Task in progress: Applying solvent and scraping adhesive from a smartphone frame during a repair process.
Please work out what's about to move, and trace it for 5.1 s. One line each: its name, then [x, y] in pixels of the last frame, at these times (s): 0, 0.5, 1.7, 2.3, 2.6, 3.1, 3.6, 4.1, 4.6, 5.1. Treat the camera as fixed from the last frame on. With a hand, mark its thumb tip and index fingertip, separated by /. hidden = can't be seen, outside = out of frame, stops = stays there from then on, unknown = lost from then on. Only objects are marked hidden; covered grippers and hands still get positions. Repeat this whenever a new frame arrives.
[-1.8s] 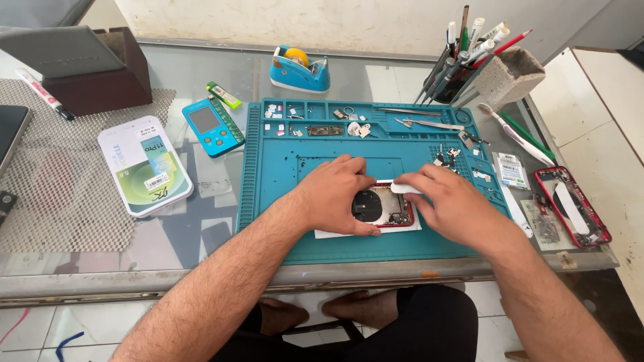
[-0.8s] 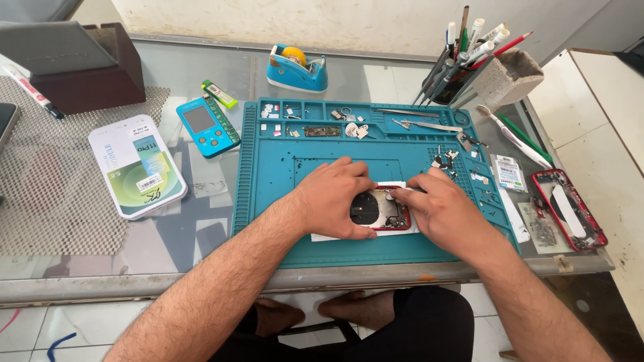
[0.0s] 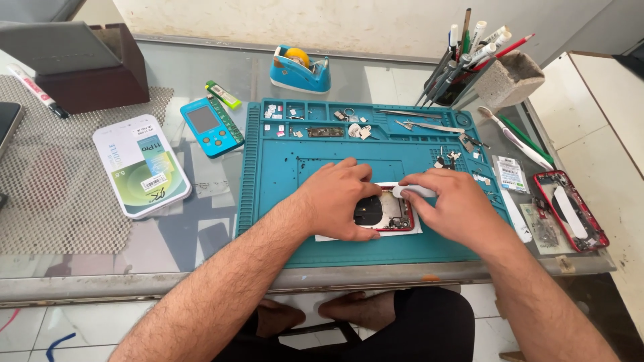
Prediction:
flat metal scraper tool: [415, 191] [411, 193] [395, 187] [394, 187] [392, 189] [412, 191] stops
left hand: [376, 235]/[378, 194] [377, 234]/[375, 192] [380, 213]/[368, 185] [376, 238]/[366, 184] [371, 241]/[363, 189] [375, 234]/[373, 187] stops
right hand: [406, 192]/[399, 181] [405, 201]/[399, 185] [405, 184]/[396, 182] [398, 189]/[392, 184] [395, 192]/[388, 186] [408, 200]/[402, 196] [411, 199]/[400, 199] stops

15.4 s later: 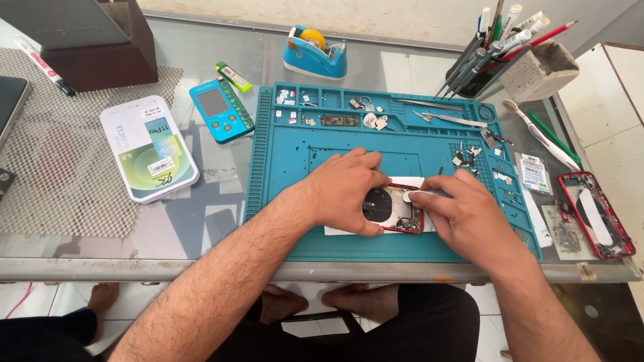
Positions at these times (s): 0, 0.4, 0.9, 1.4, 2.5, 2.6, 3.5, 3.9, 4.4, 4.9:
red smartphone frame: [383, 206] [383, 207] [384, 207] [384, 207] [384, 206] [384, 206] [385, 207] [385, 207] [379, 188] [378, 188]
flat metal scraper tool: [424, 193] [425, 188] [415, 187] [430, 188] [434, 191] [437, 184] [419, 194] [424, 191] [448, 190] [511, 121]
white printed paper packet: [396, 232] [396, 232] [396, 232] [396, 232] [396, 232] [396, 232] [396, 232] [396, 232] [401, 211] [398, 212]
left hand: [381, 233]/[381, 186] [382, 234]/[382, 187] [382, 234]/[382, 187] [383, 234]/[383, 187] [384, 234]/[383, 187] [383, 234]/[382, 187] [384, 235]/[388, 182] [384, 235]/[386, 181] [379, 218]/[370, 166] [377, 217]/[368, 167]
right hand: [424, 201]/[413, 200] [429, 193]/[424, 185] [417, 192]/[414, 187] [426, 194]/[418, 189] [434, 196]/[422, 193] [442, 191]/[434, 185] [424, 200]/[414, 195] [424, 199]/[418, 188] [447, 197]/[447, 183] [563, 138]/[555, 123]

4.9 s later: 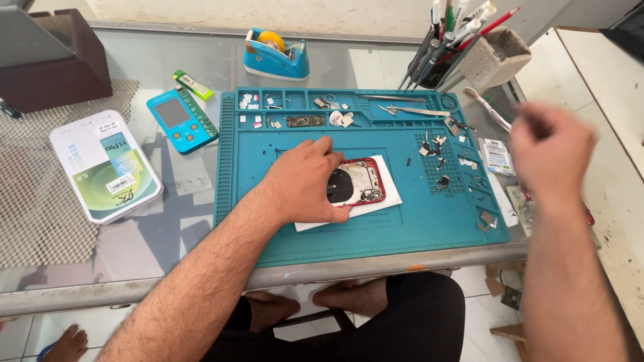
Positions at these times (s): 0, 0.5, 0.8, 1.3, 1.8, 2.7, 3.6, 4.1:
flat metal scraper tool: [472, 108] [511, 58] [524, 56] [516, 58] [525, 43] [502, 44] [506, 48] [517, 44]
right hand: [519, 121]/[510, 107] [536, 63]/[521, 55] [560, 63]/[536, 54] [549, 56]/[535, 40] [544, 45]/[530, 30] [519, 47]/[506, 36] [526, 52]/[510, 44] [533, 49]/[533, 44]

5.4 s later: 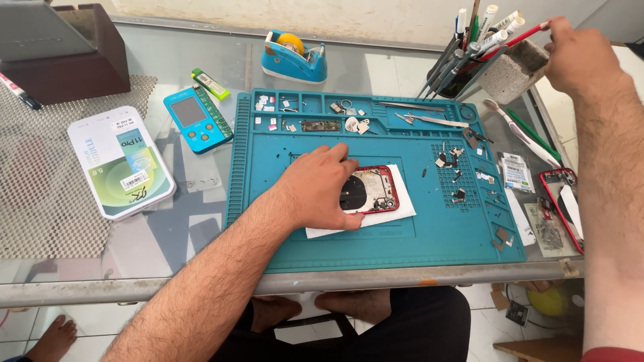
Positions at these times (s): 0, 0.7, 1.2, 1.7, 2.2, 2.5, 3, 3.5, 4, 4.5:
red smartphone frame: [361, 192] [361, 193] [361, 192] [361, 191] [363, 190] [361, 185] [363, 157] [399, 164] [566, 98] [570, 57]
flat metal scraper tool: hidden [537, 52] [542, 51] [504, 71] [442, 102] [396, 140] [402, 152] stops
left hand: [362, 221]/[352, 173] [362, 222]/[352, 173] [363, 223]/[352, 173] [363, 222]/[352, 173] [364, 220]/[354, 170] [366, 213]/[353, 159] [387, 177]/[349, 138] [378, 168]/[381, 152] [378, 172]/[382, 162] [371, 169]/[373, 160]
right hand: [558, 53]/[550, 33] [552, 48]/[556, 47] [540, 48]/[547, 33] [571, 26]/[571, 23] [470, 112]/[445, 94] [404, 143]/[398, 111] [404, 154]/[363, 155] [429, 146]/[392, 139] [607, 74]/[548, 66] [572, 33]/[575, 52]

